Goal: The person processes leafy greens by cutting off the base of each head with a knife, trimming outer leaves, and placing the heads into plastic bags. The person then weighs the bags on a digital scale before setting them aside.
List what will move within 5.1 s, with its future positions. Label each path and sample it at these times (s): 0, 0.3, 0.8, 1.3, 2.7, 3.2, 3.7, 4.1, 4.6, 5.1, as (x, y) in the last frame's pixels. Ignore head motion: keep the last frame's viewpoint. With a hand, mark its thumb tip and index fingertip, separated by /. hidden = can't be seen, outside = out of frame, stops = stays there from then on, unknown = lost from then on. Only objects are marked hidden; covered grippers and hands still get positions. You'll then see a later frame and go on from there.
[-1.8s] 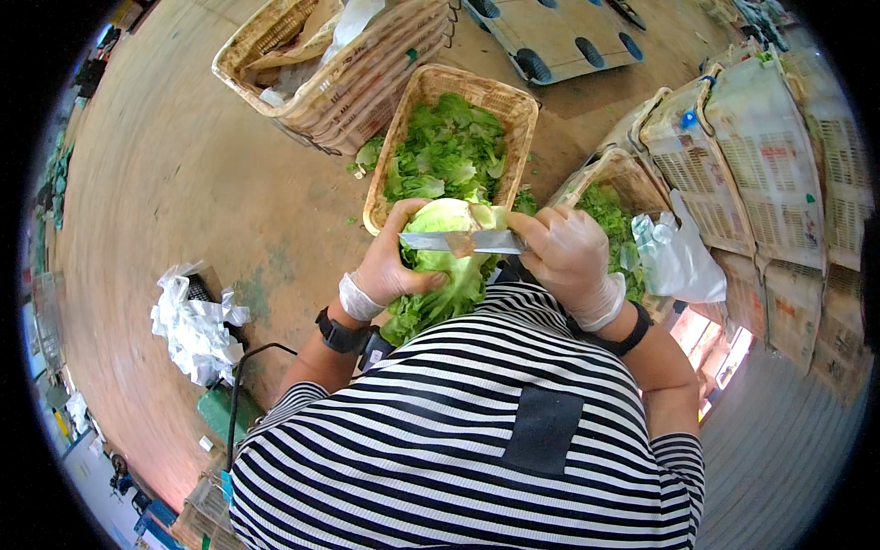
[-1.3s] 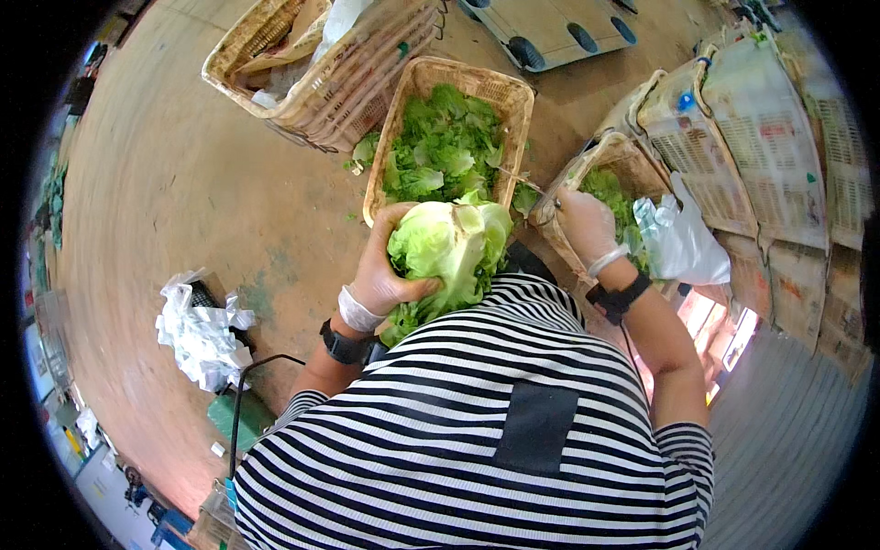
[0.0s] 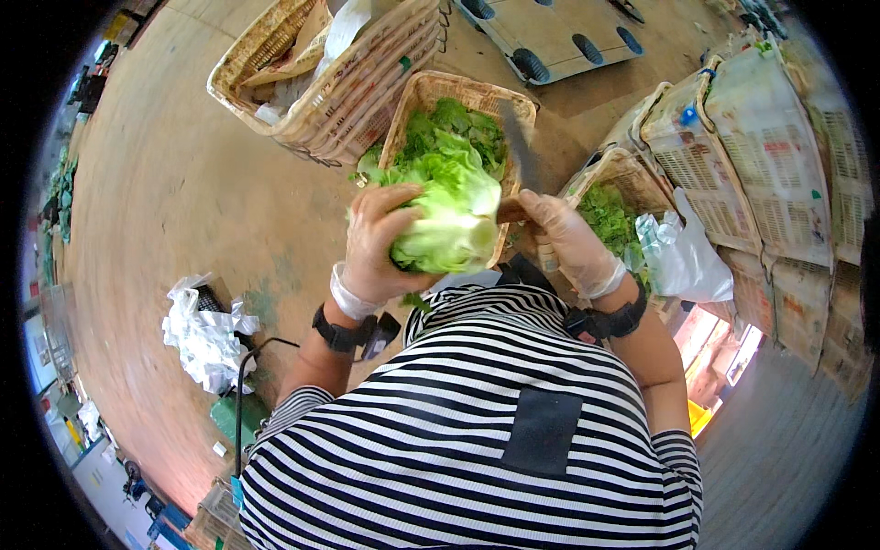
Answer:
knife with wooden handle: (521, 158) (537, 227) (573, 155) (594, 177) (603, 473) (595, 468) (632, 374) (600, 346) (611, 325) (657, 315)
green lettuce head: (443, 213) (464, 147) (465, 138) (479, 173) (600, 455) (605, 443) stops
green lettuce head: hidden hidden hidden hidden hidden hidden (584, 210) (578, 216) (574, 224) (572, 250)
left hand: (439, 265)/(425, 208) (452, 211)/(454, 164) (433, 162)/(454, 147) (468, 215)/(426, 139) (622, 410)/(623, 406) (620, 407)/(625, 402) (573, 234)/(567, 217) (588, 214)/(581, 190) (562, 222)/(563, 209) (546, 233)/(549, 241)
right hand: (522, 194)/(509, 218) (541, 169)/(511, 172) (527, 178)/(533, 162) (582, 182)/(569, 159) (593, 464)/(592, 471) (591, 456)/(587, 456) (623, 379)/(621, 374) (595, 348)/(590, 346) (601, 335)/(600, 333) (636, 326)/(633, 321)

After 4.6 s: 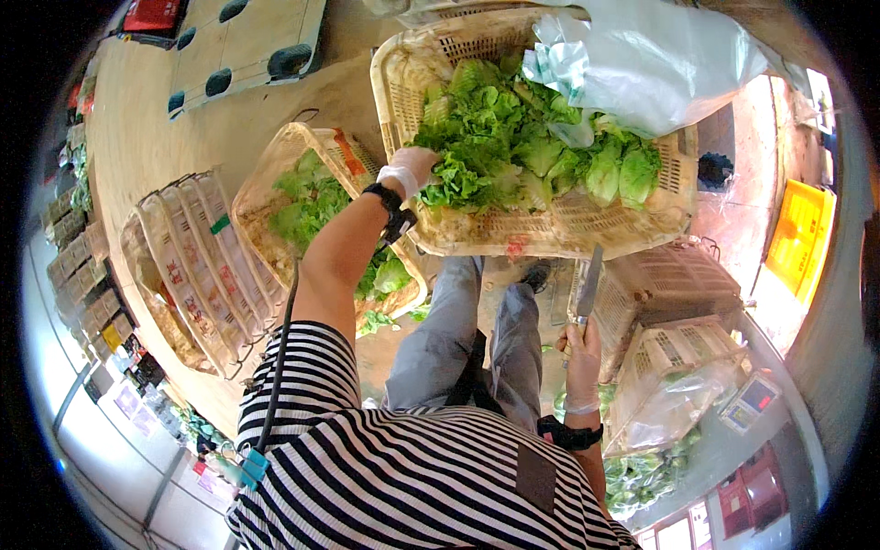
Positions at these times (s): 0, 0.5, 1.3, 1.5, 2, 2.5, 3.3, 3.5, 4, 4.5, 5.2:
knife with wooden handle: (587, 293) (608, 317) (279, 486) (315, 488) (302, 479) (265, 465) (251, 454) (202, 385) (302, 456) (692, 453) (673, 365)
green lettuce head: (457, 168) (413, 285) (363, 505) (349, 505) (335, 502) (327, 491) (330, 476) (312, 460) hidden hidden (686, 414)
clear plastic bag: (681, 410) (681, 410) (681, 410) (681, 410) (681, 410) (681, 410) (681, 410) (681, 410) (681, 410) (681, 410) (670, 365)
left hand: (440, 183)/(432, 162) (362, 305)/(388, 291) (351, 508)/(321, 468) (332, 507)/(314, 476) (326, 505)/(308, 479) (303, 492)/(299, 458) (300, 476)/(298, 444) (282, 462)/(282, 439) unknown
right hand: (571, 327)/(571, 319) (564, 364)/(569, 341) (327, 502)/(307, 478) (329, 488)/(304, 491) (305, 477)/(294, 480) (285, 480)/(283, 461) (268, 466)/(264, 442) (232, 403)/(233, 379) (324, 467)/(336, 457) (656, 451)/(660, 451) (651, 377)/(660, 381)

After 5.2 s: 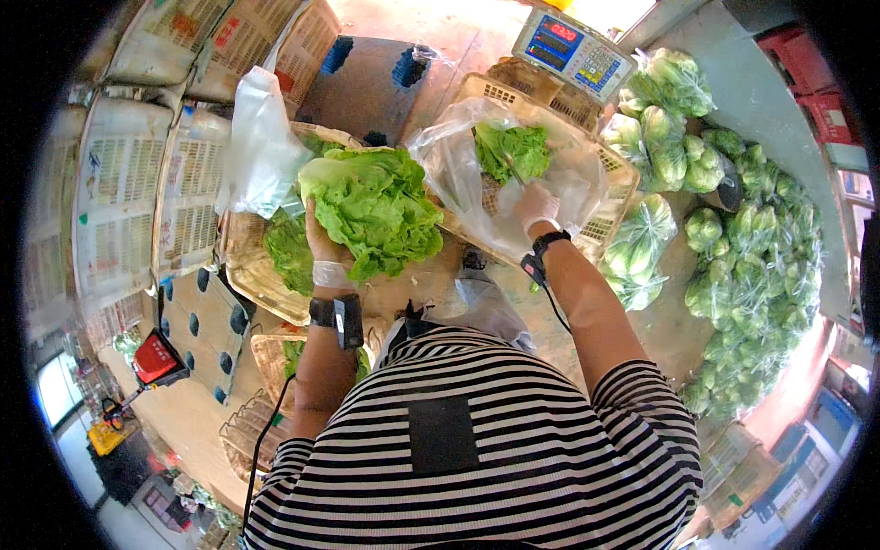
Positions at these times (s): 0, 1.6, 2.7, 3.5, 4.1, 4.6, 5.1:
knife with wooden handle: (513, 170) (660, 230) (392, 253) (301, 248) (340, 252) (280, 245) (241, 366)
green lettuce head: (371, 209) (495, 185) (524, 176) stops
green lettuce head: hidden hidden hidden (273, 263) (281, 251) (255, 308) (259, 391)
clear plastic bag: (506, 176) (532, 188) (510, 188) stops
left hand: (307, 196)/(332, 178) (517, 202)/(517, 177) (315, 241)/(372, 224) (286, 308)/(272, 314) (307, 252)/(285, 255) (266, 325)/(271, 317) (284, 381)/(293, 365)
right hand: (514, 201)/(536, 190) (615, 218)/(624, 230) (413, 281)/(424, 273) (305, 265)/(311, 268) (342, 269)/(347, 273) (287, 280)/(296, 268) (258, 383)/(236, 370)

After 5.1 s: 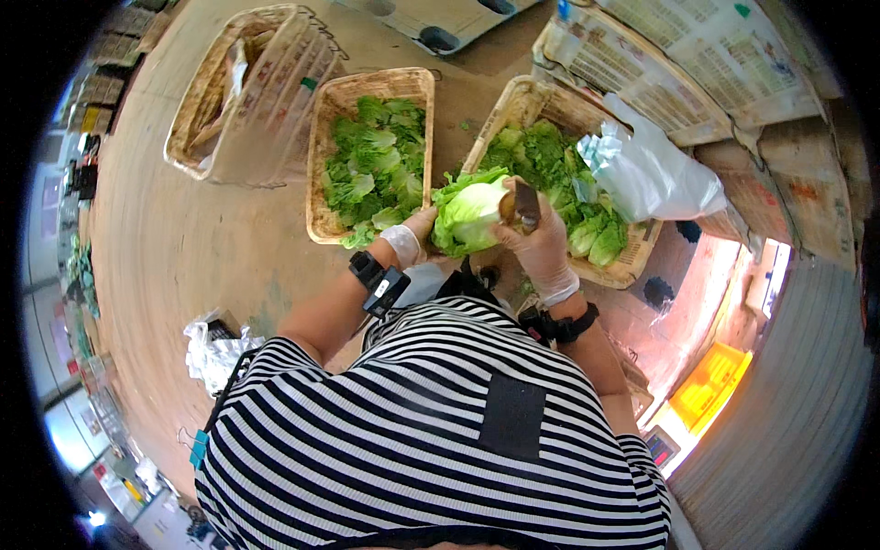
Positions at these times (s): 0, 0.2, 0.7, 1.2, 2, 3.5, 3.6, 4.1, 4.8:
knife with wooden handle: (527, 209) (563, 147) (394, 177) (302, 211) (287, 176) hidden (635, 388) (604, 482) (582, 422)
green lettuce head: (472, 210) (441, 207) (316, 245) (279, 247) (242, 248) (576, 355) (577, 375) (585, 458) (586, 412)
left hand: (442, 196)/(462, 213) (392, 183)/(394, 197) (321, 230)/(345, 188) (280, 234)/(308, 205) (234, 254)/(276, 194) (533, 292)/(549, 280) (575, 322)/(585, 310) (633, 403)/(638, 359) (606, 383)/(603, 378)
right hand: (492, 225)/(518, 189) (504, 180)/(518, 176) (380, 186)/(386, 178) (337, 194)/(324, 188) (308, 186)/(314, 208) (581, 360)/(586, 334) (592, 385)/(598, 362) (579, 470)/(587, 459) (571, 417)/(575, 421)

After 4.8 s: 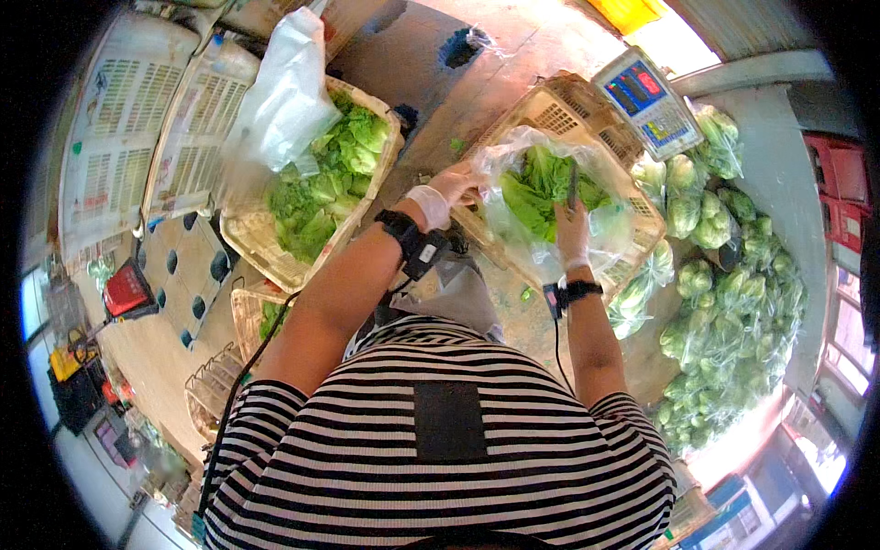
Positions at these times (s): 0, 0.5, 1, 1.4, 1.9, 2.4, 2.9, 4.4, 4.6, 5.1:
knife with wooden handle: (572, 190) (577, 181) (402, 227) (400, 235) (387, 216) (315, 199) (260, 420) (226, 448) (226, 447) (237, 429)
green lettuce head: hidden (280, 212) (280, 212) (297, 202) (256, 213) (243, 317) (269, 437) (272, 474) (273, 471) (283, 436)
left hand: (482, 173)/(485, 170) (288, 317)/(287, 315) (279, 221)/(280, 228) (296, 215)/(289, 201) (258, 221)/(255, 230) (239, 338)/(243, 287) (275, 444)/(261, 408) (260, 471)/(256, 466) (258, 467)/(254, 461) (287, 443)/(284, 421)
right hand: (556, 208)/(571, 197) (546, 201)/(547, 206) (394, 250)/(398, 251) (393, 253)/(395, 254) (384, 241)/(386, 241) (327, 232)/(330, 220) (253, 394)/(241, 402) (255, 457)/(251, 445) (255, 457)/(252, 445) (247, 439)/(253, 427)

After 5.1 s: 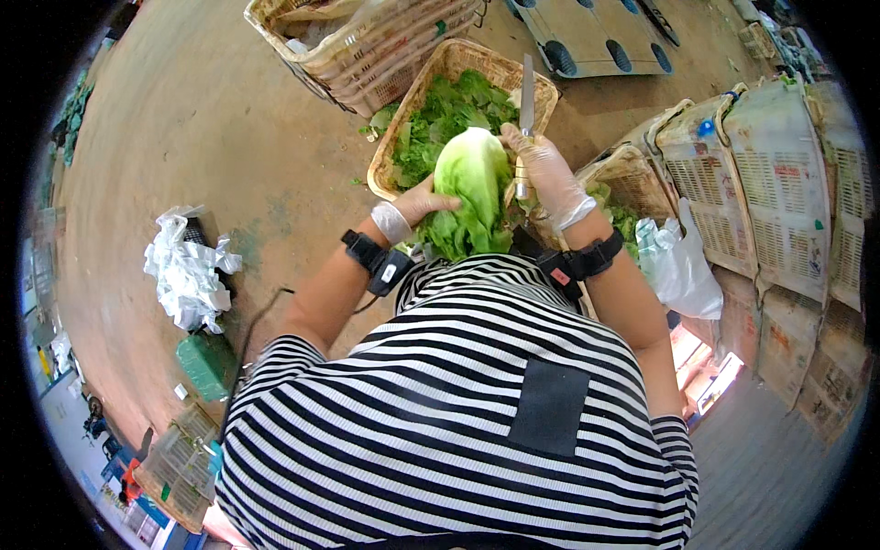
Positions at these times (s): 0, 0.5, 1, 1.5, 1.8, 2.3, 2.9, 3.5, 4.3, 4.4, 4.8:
knife with wooden handle: (527, 117) (594, 131) (630, 128) (615, 410) (515, 487) (509, 483) (501, 508) (492, 535) (568, 351) (566, 342) (586, 330)
green lettuce head: (470, 192) (453, 155) (467, 160) (497, 189) (542, 241) (578, 435) (524, 488) (522, 464) stops
clear plastic bag: (568, 449) (568, 449) (568, 449) (568, 449) (568, 449) (529, 434) (528, 474) (535, 476) stops
left hand: (461, 201)/(464, 170) (419, 137)/(453, 129) (444, 131)/(468, 126) (486, 156)/(496, 169) (551, 200)/(544, 219) (606, 416)/(583, 412) (525, 488)/(528, 484) (524, 450)/(540, 448) (535, 200)/(523, 201) (543, 193)/(536, 191) (611, 193)/(596, 186)
right hand: (506, 129)/(504, 141) (570, 151)/(559, 153) (597, 156)/(585, 162) (591, 396)/(586, 406) (521, 477)/(513, 492) (503, 469)/(495, 479) (495, 515)/(497, 511) (492, 523)/(491, 522) (553, 369)/(540, 365) (550, 358)/(539, 354) (576, 328)/(566, 329)

